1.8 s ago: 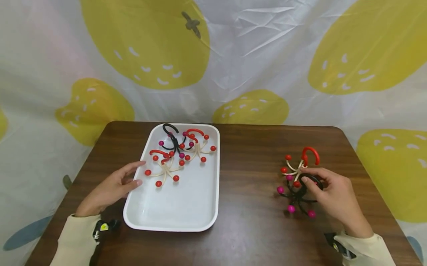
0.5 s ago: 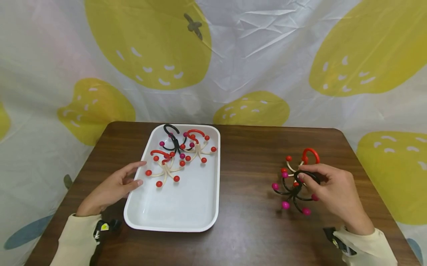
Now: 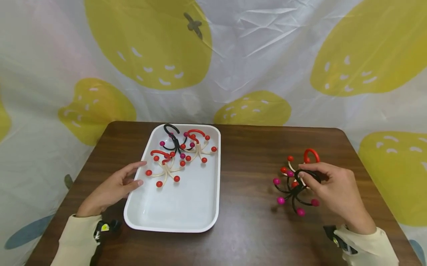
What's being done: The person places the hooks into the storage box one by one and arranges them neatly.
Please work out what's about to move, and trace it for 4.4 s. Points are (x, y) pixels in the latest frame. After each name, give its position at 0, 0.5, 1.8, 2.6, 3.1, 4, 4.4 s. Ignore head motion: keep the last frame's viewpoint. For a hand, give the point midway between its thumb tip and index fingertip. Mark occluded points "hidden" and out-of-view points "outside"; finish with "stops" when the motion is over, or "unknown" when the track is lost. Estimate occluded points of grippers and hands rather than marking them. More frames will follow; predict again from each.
black multi-prong hook with pink beads: (295, 191) (300, 192) (277, 178) (247, 164) (228, 160) (200, 160) (194, 165)
right hand: (297, 170) (301, 171) (278, 157) (247, 142) (227, 137) (197, 142) (190, 147)

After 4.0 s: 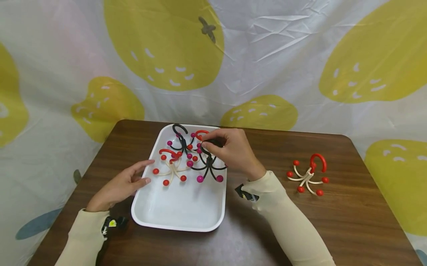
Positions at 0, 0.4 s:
right hand: (206, 142) (199, 147)

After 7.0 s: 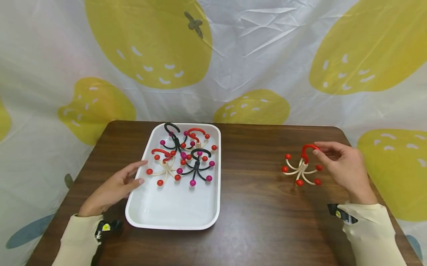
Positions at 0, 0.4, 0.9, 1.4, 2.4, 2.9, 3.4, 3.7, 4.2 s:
cream multi-prong hook with red beads: (302, 166) (297, 161) (289, 158) (282, 158) (247, 170) (229, 178) (212, 182) (200, 184) (184, 188)
right hand: (310, 147) (306, 141) (299, 137) (288, 135) (252, 146) (233, 154) (214, 158) (202, 161) (184, 166)

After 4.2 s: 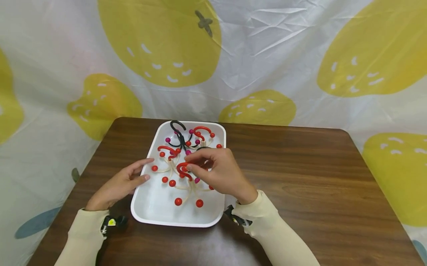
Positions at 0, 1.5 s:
cream multi-prong hook with red beads: (191, 185) (164, 199)
right hand: (190, 163) (160, 179)

